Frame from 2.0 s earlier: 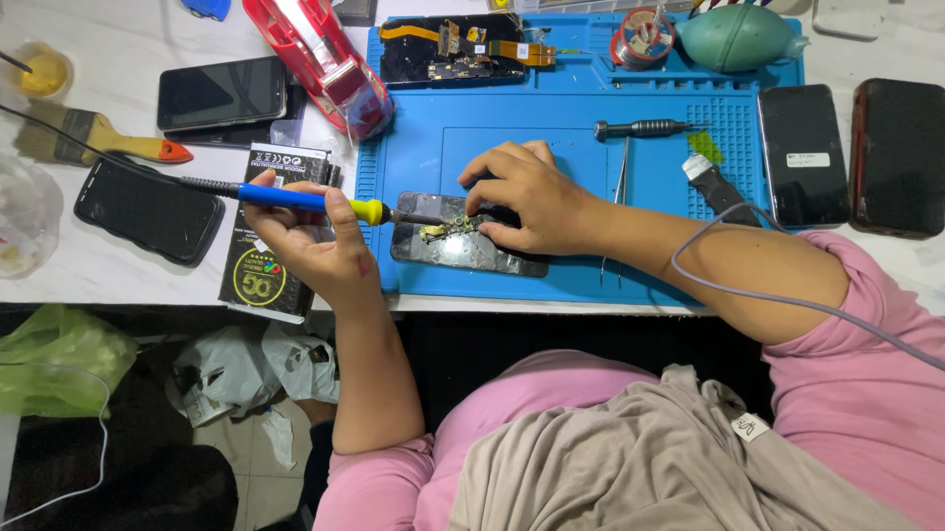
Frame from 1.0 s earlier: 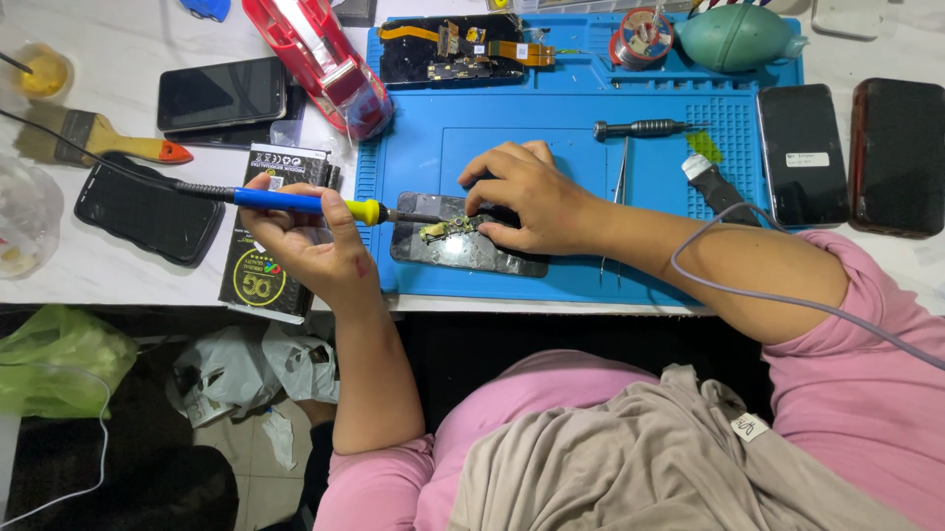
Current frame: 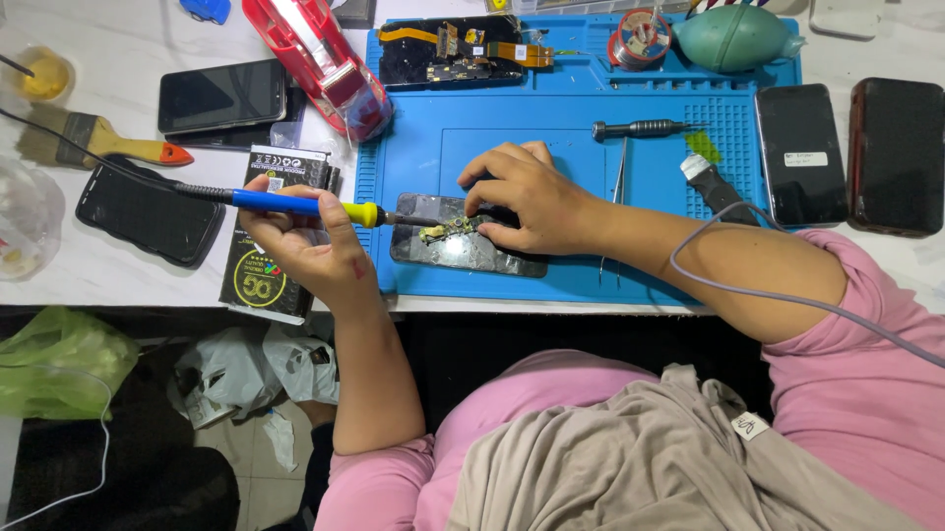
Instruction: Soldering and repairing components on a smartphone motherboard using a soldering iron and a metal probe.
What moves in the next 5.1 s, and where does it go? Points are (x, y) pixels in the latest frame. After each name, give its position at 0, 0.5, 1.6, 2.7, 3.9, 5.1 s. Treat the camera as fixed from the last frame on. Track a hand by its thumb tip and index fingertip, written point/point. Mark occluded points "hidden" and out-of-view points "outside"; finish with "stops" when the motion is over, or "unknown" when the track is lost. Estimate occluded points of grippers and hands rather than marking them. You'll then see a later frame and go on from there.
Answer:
blue and yellow soldering iron: (297, 205) (309, 205) (297, 189) (302, 175) (277, 199) (287, 209)
metal tweezers: (619, 196) (619, 196) (619, 201) (540, 174) (505, 170) (508, 171)
small phone circuit board: (450, 227) (472, 226) (458, 226) (439, 233) (419, 236) (426, 236)
left hand: (325, 194)/(260, 183) (335, 192)/(271, 180) (321, 182)/(264, 161) (325, 170)/(268, 140) (302, 193)/(243, 172) (311, 202)/(253, 185)
right hand: (480, 229)/(473, 215) (498, 211)/(484, 204) (634, 197)/(625, 192) (506, 193)/(512, 183) (472, 192)/(477, 184) (475, 197)/(482, 188)

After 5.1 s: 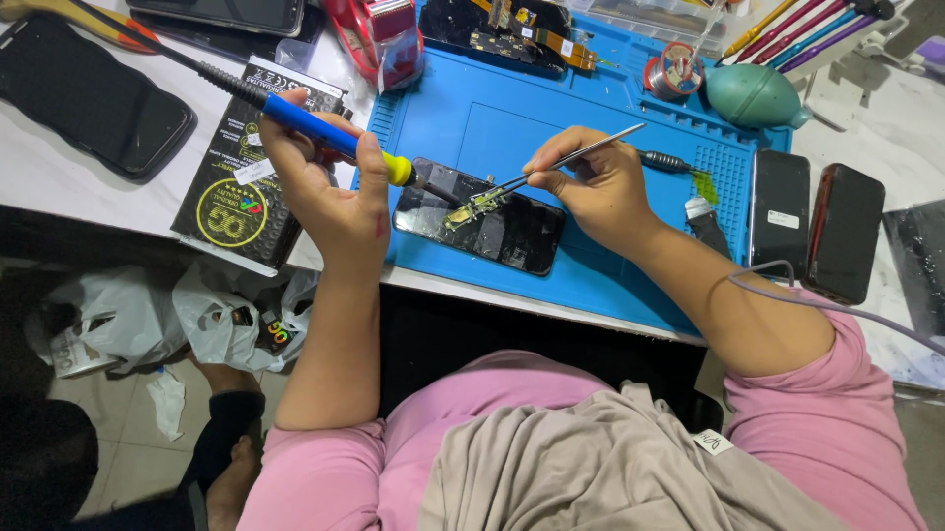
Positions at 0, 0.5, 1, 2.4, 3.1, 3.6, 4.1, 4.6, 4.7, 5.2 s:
metal tweezers: (565, 161) (566, 156) (568, 153) (583, 145) (573, 164) (583, 130) (594, 135) (565, 151) stops
small phone circuit board: (474, 207) (474, 205) (475, 204) (485, 190) (479, 215) (480, 215) (480, 215) (479, 213) stops
right hand: (527, 179)/(538, 171) (529, 172)/(540, 163) (528, 170)/(539, 162) (541, 156)/(550, 150) (534, 177)/(540, 172) (549, 136)/(558, 140) (558, 140)/(565, 136) (534, 170)/(535, 159) (531, 168)/(534, 161) (535, 160)/(541, 159)

